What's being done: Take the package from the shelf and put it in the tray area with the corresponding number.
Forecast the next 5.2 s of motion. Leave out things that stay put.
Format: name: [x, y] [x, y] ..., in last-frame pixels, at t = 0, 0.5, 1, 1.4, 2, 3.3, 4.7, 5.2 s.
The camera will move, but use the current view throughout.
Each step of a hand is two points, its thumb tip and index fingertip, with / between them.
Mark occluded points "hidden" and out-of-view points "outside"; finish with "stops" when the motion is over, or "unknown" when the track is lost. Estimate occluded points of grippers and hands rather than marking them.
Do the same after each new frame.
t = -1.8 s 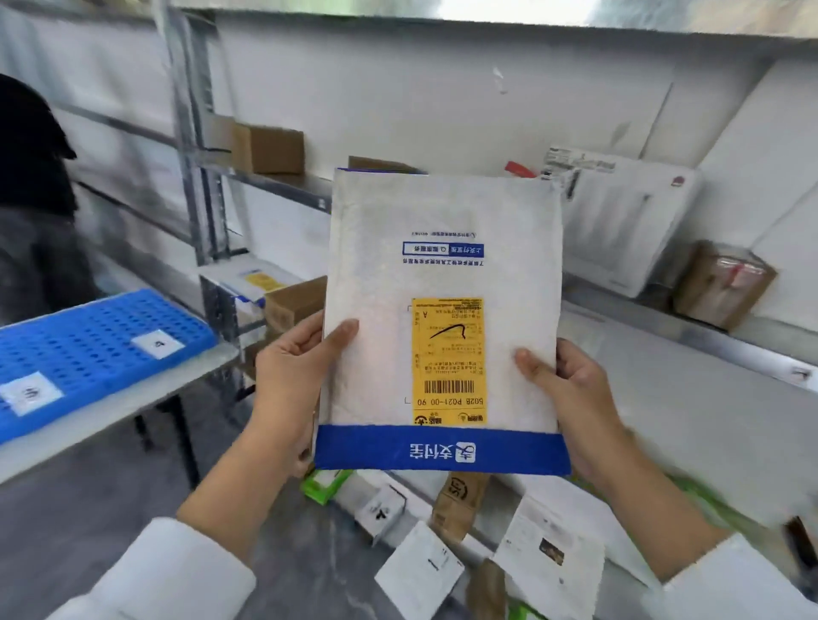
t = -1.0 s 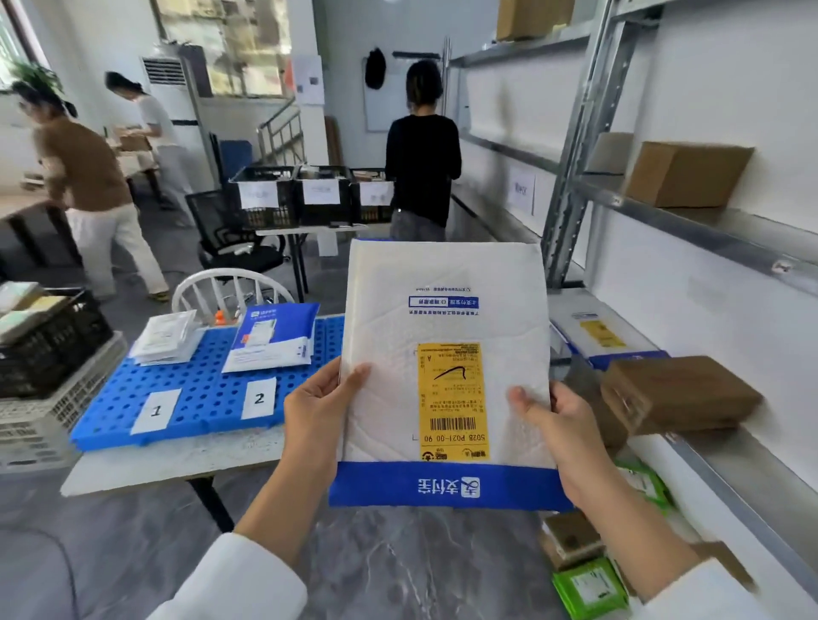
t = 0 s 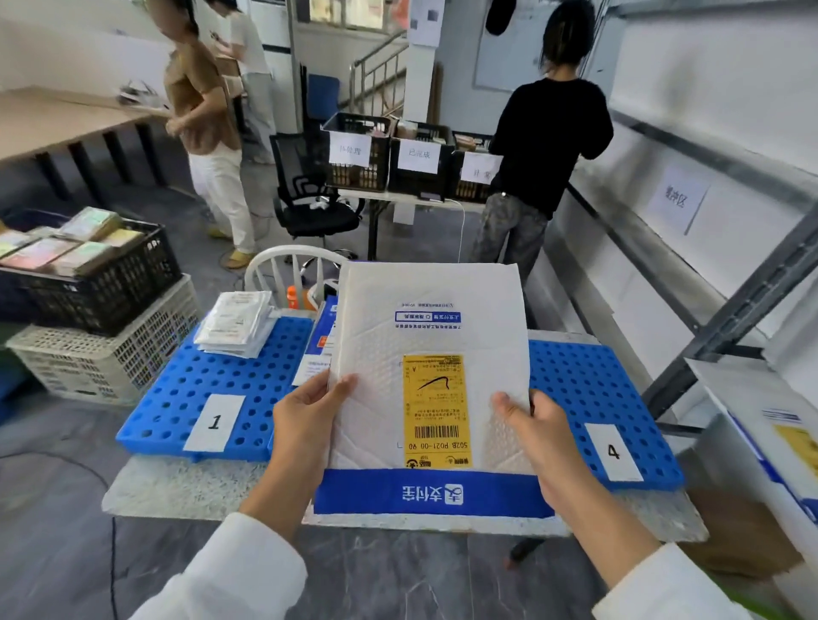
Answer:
white and blue padded mailer with a check mark: [432, 390] [334, 330] [331, 304] [348, 294] [352, 318] [334, 301] hidden hidden
left hand: [356, 376]/[353, 367] [280, 326]/[281, 321] [285, 300]/[285, 296] [307, 289]/[307, 286] [310, 317]/[318, 315] [399, 231]/[411, 212] outside [798, 354]/[796, 337]
right hand: [496, 392]/[496, 387] [401, 341]/[404, 342] [388, 318]/[391, 325] [391, 307]/[392, 313] [389, 328]/[393, 334] [440, 236]/[460, 229] outside outside

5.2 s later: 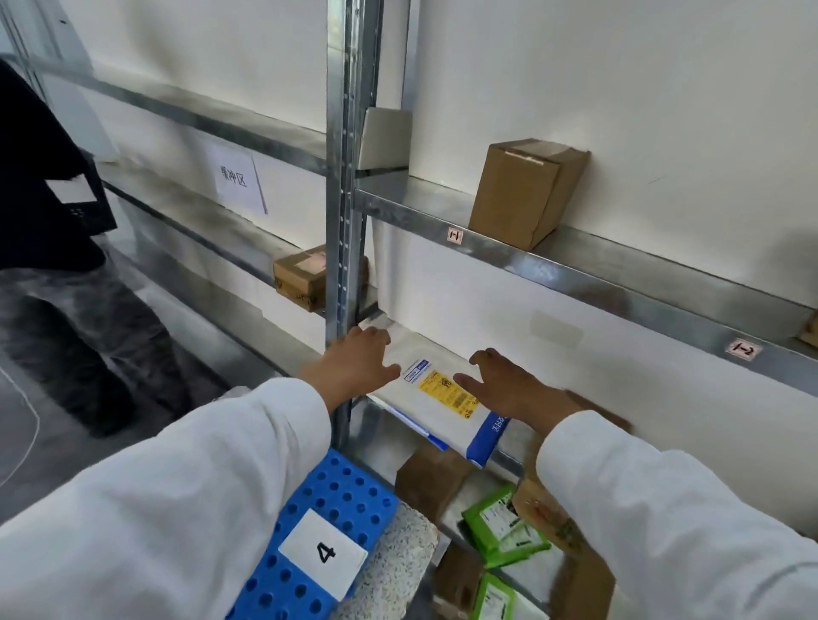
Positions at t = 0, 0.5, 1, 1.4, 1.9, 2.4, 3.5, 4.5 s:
white and blue padded mailers with a dense scribble: [438, 387] [438, 387] [434, 387] [427, 393] [422, 400] [410, 415] [387, 381] outside
left hand: [401, 363]/[390, 335] [397, 374]/[384, 368] [408, 395]/[402, 414] [403, 399]/[396, 410] [382, 393]/[372, 406] [344, 400]/[349, 418] [317, 398]/[310, 411] unknown
right hand: [454, 370]/[470, 357] [447, 353]/[459, 348] [447, 379]/[458, 371] [441, 382]/[462, 365] [440, 374]/[459, 367] [435, 371]/[439, 383] [422, 341]/[422, 361] outside

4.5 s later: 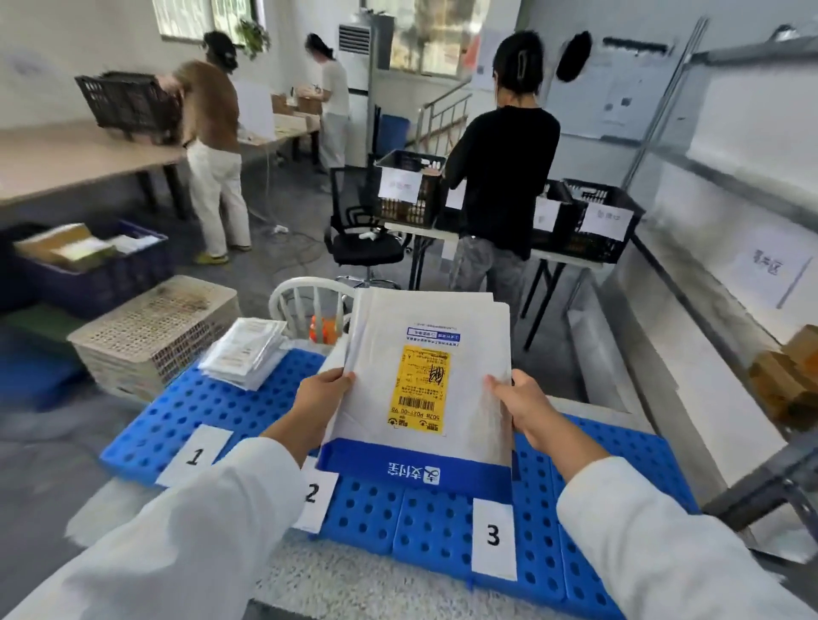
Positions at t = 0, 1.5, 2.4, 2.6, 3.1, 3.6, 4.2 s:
white and blue padded mailers with a dense scribble: [423, 387] [358, 374] [345, 374] [345, 374] hidden hidden hidden
left hand: [354, 373]/[358, 373] [314, 373]/[316, 370] [364, 295]/[373, 277] [395, 295]/[407, 271] [592, 506]/[626, 439] unknown
right hand: [486, 373]/[488, 377] [396, 378]/[416, 377] [414, 338]/[436, 329] [454, 343]/[481, 336] outside unknown

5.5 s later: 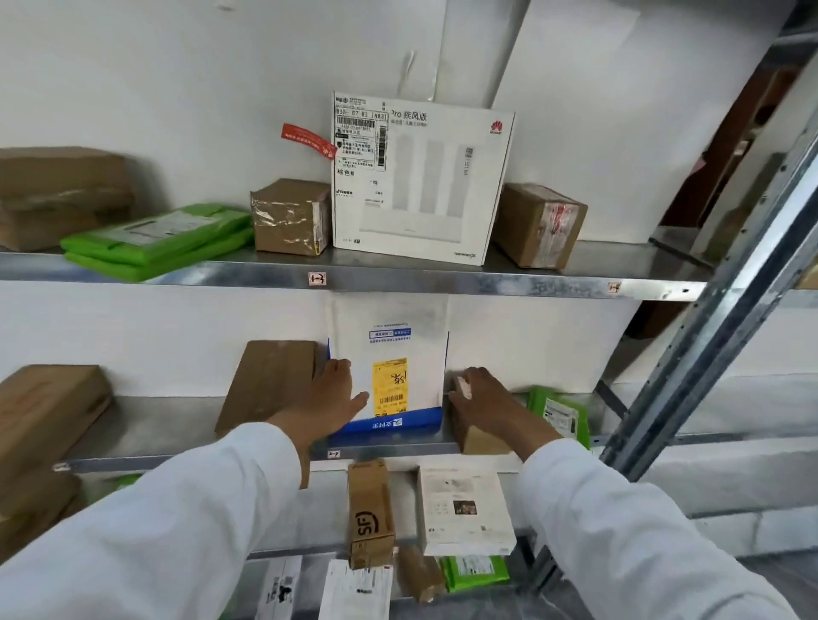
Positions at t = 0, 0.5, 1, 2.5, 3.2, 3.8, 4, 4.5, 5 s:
white and blue padded mailers with a handwritten character: [389, 367] [389, 367] [391, 372] [422, 453] outside hidden hidden hidden hidden
left hand: [367, 388]/[348, 368] [353, 345]/[333, 344] [354, 327]/[348, 331] [324, 398]/[331, 427] outside unknown
right hand: [454, 391]/[460, 383] [442, 363]/[453, 340] [430, 364]/[437, 354] [504, 437]/[497, 420] [238, 614]/outside outside outside unknown

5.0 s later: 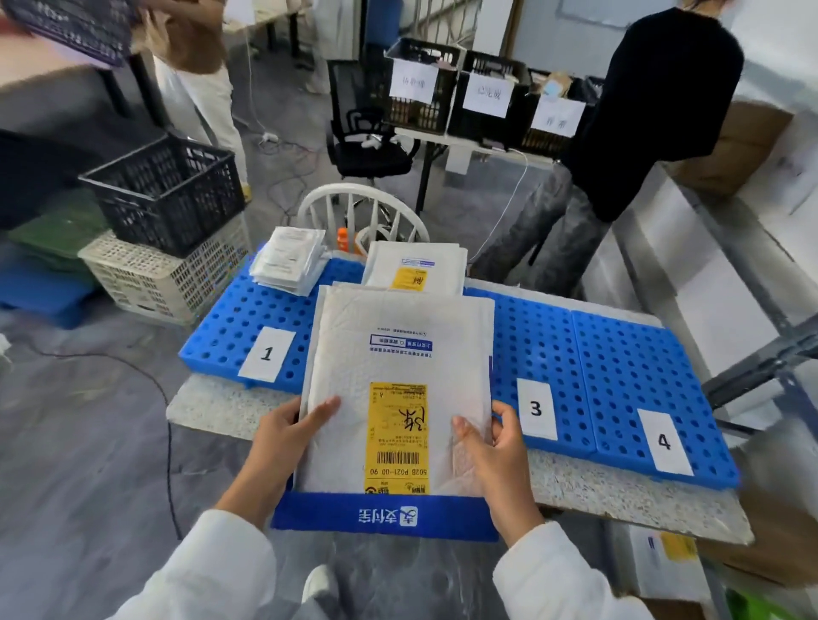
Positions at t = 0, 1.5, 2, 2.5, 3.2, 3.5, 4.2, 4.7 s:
white and blue padded mailers with a handwritten character: [396, 414] [409, 278] [412, 290] [415, 280] [415, 280] [415, 280] [415, 280] hidden
left hand: [337, 396]/[338, 407] [377, 253]/[372, 264] [381, 259]/[378, 270] [380, 260]/[382, 253] [530, 273]/[540, 238] [660, 345]/[674, 301] outside [787, 603]/[785, 573]
right hand: [455, 419]/[476, 401] [444, 264]/[451, 262] [445, 280]/[454, 283] [459, 282]/[463, 281] [569, 309]/[588, 296] [680, 383]/[704, 367] outside outside/[813, 609]

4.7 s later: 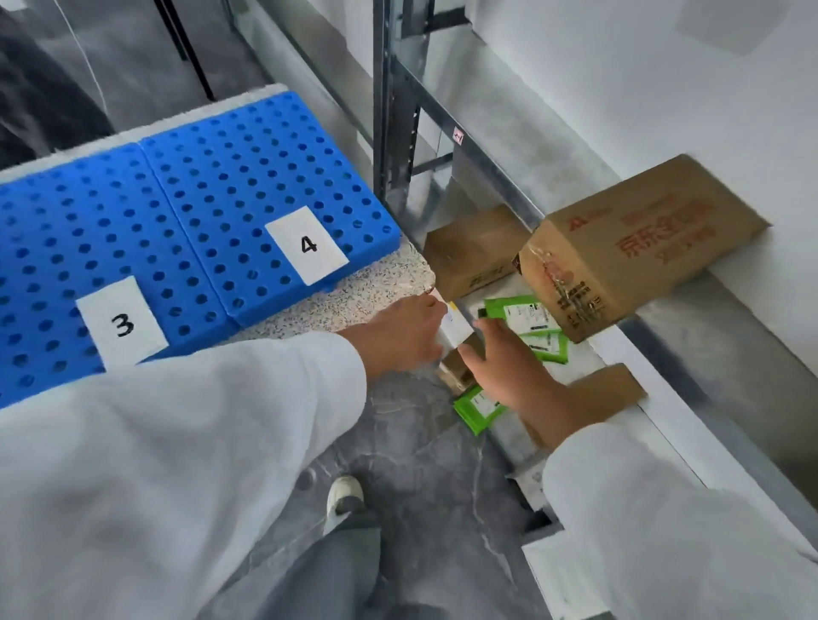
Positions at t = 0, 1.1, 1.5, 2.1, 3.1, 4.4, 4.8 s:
white and blue padded mailers with a plain yellow label: [454, 326] [449, 308] [441, 302] [400, 346] [396, 468] outside outside
left hand: [441, 343]/[440, 308] [431, 314]/[425, 297] [414, 312]/[408, 299] [366, 337]/[361, 345] [318, 461]/[323, 468] outside outside
right hand: [462, 343]/[474, 321] [471, 314]/[473, 317] [454, 302]/[458, 304] [431, 321]/[427, 331] [469, 447]/[450, 453] outside outside

